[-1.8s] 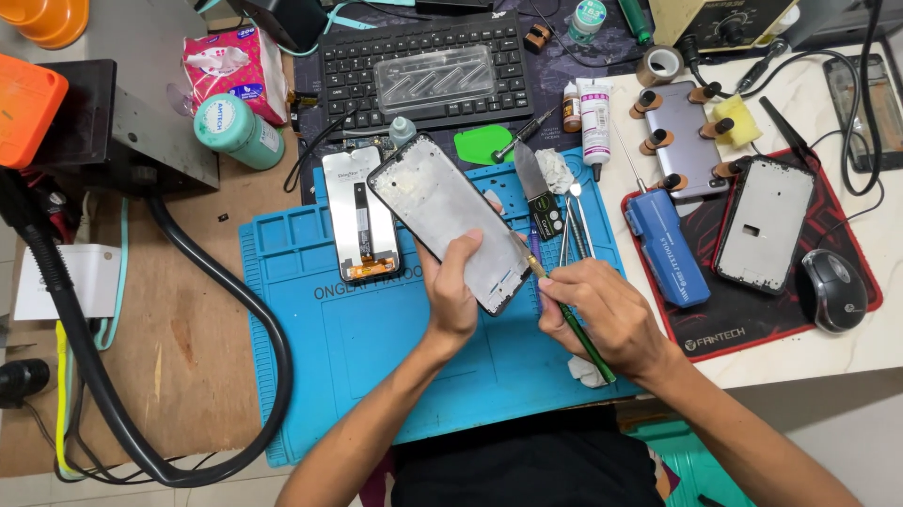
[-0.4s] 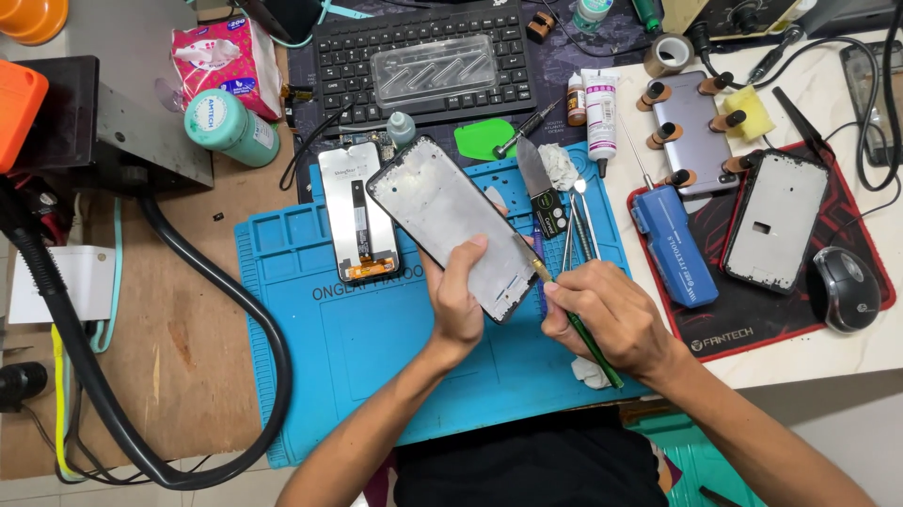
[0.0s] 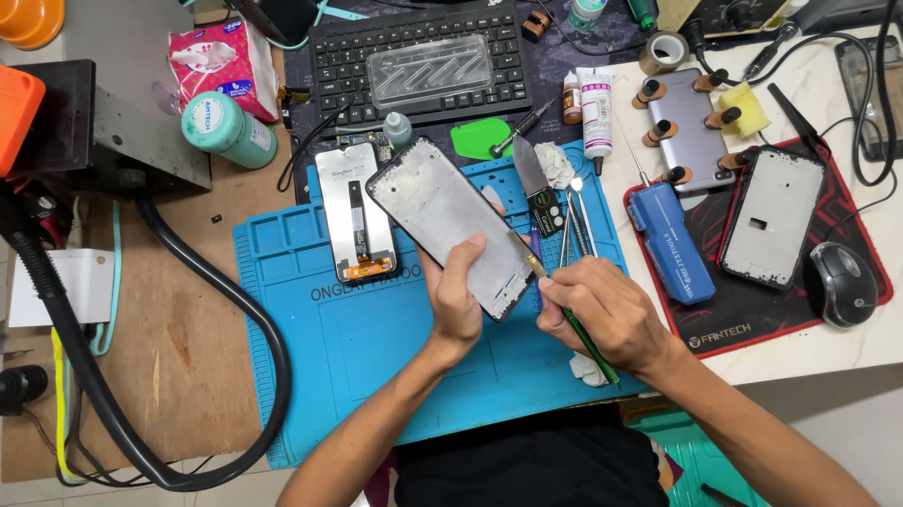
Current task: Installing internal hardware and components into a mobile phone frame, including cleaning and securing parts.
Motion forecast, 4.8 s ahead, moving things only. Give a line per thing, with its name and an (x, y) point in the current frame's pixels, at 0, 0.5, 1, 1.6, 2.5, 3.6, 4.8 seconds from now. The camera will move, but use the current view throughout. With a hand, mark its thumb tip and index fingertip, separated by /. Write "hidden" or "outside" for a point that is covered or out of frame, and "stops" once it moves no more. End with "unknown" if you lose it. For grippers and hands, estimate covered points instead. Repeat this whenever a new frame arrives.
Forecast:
black phone frame with silver plate: (451, 227) (458, 226) (464, 230) (469, 231) (472, 226) (478, 229) (485, 232)
green-handled precision knife: (569, 315) (565, 308) (568, 310) (565, 303) (579, 313) (570, 299) (568, 281)
left hand: (478, 244)/(456, 209) (485, 244)/(460, 205) (504, 249)/(476, 199) (518, 248)/(485, 197) (499, 241)/(482, 190) (494, 246)/(478, 197) (509, 256)/(488, 198)
right hand: (544, 289)/(544, 289) (539, 283)/(542, 285) (542, 285)/(546, 289) (540, 278)/(543, 284) (550, 279)/(550, 275) (541, 268)/(547, 280) (539, 250)/(545, 263)

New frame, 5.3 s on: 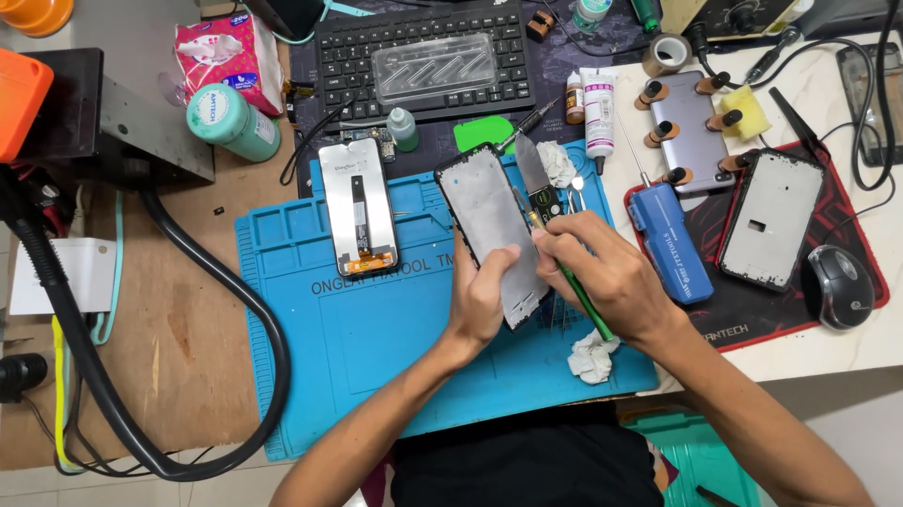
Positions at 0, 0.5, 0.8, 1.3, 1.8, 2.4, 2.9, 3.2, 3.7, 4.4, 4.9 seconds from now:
black phone frame with silver plate: (492, 232) (482, 228) (487, 230) (485, 234) (471, 228) (463, 229) stops
green-handled precision knife: (564, 272) (572, 292) (574, 286) (577, 296) (579, 314) stops
left hand: (516, 252)/(497, 193) (506, 250)/(483, 193) (516, 254)/(491, 195) (512, 257)/(486, 199) (485, 249)/(465, 200) (494, 246)/(480, 203) (483, 248)/(466, 214) (503, 249)/(486, 210) (488, 246)/(462, 203) (506, 243)/(474, 199) (506, 246)/(475, 201)
right hand: (537, 241)/(542, 252) (543, 261)/(548, 269) (542, 257)/(549, 264) (543, 265)/(549, 272) (546, 281)/(550, 289) (543, 291)/(541, 290) (546, 288)/(545, 290) (541, 284)/(544, 291) (543, 286)/(548, 296) stops

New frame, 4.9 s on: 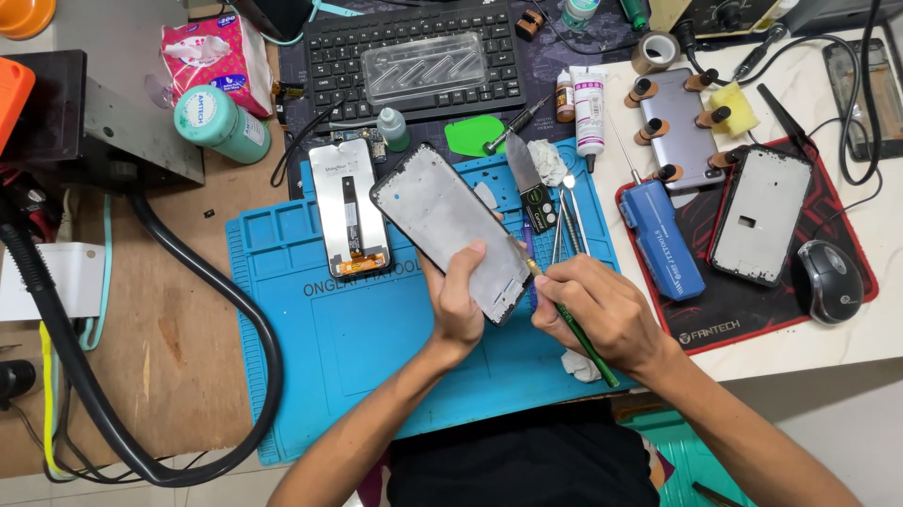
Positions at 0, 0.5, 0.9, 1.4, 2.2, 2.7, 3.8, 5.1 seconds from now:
right hand: (539, 290)/(541, 289) (538, 284)/(540, 288) (533, 274)/(536, 277) (541, 292)/(544, 294) (541, 288)/(544, 290) (539, 290)/(542, 289) (531, 280)/(533, 281) (542, 277)/(544, 269)

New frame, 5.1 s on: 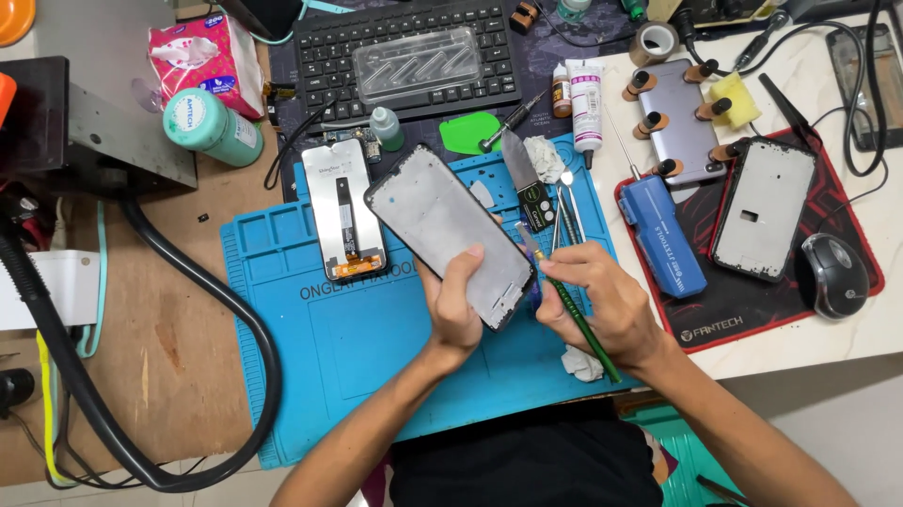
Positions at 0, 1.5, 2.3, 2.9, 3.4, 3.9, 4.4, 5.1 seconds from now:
black phone frame with silver plate: (450, 235) (472, 229) (480, 235) (487, 241) (479, 237) (468, 232) (467, 230) (456, 232)
green-handled precision knife: (571, 307) (570, 303) (572, 296) (571, 290) (569, 293) (567, 307) (565, 303) (564, 323)
left hand: (489, 253)/(450, 204) (487, 244)/(474, 193) (503, 258)/(480, 200) (510, 260)/(496, 205) (505, 258)/(491, 204) (494, 254)/(471, 196) (493, 252)/(469, 196) (484, 247)/(459, 202)
right hand: (540, 278)/(542, 270) (535, 266)/(539, 270) (536, 255)/(539, 261) (536, 252)/(538, 256) (535, 254)/(540, 261) (536, 268)/(542, 278) (533, 265)/(538, 273) (523, 287)/(528, 284)

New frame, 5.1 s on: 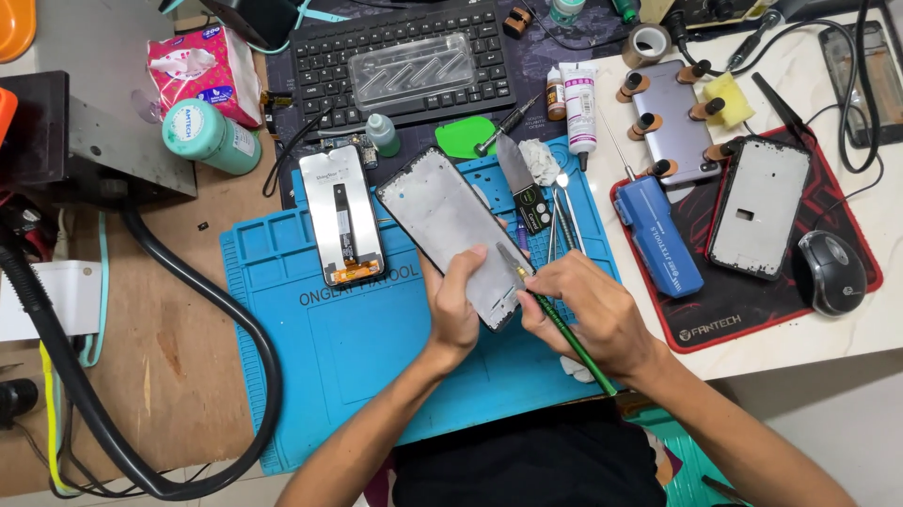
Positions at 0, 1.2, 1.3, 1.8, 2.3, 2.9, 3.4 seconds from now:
black phone frame with silver plate: (453, 237) (462, 243) (453, 240) (465, 243) (471, 249) (470, 239) (468, 238)
green-handled precision knife: (560, 325) (560, 307) (559, 313) (559, 306) (559, 301) (563, 317) (563, 319)
left hand: (480, 251)/(456, 207) (503, 260)/(470, 212) (503, 253)/(471, 204) (505, 262)/(470, 211) (508, 268)/(470, 215) (522, 254)/(483, 199) (490, 236)/(508, 220)
right hand: (519, 290)/(524, 287) (525, 267)/(529, 273) (526, 275)/(534, 284) (525, 265)/(532, 272) (524, 262)/(530, 267) (529, 280)/(535, 281) (530, 283)/(544, 289)

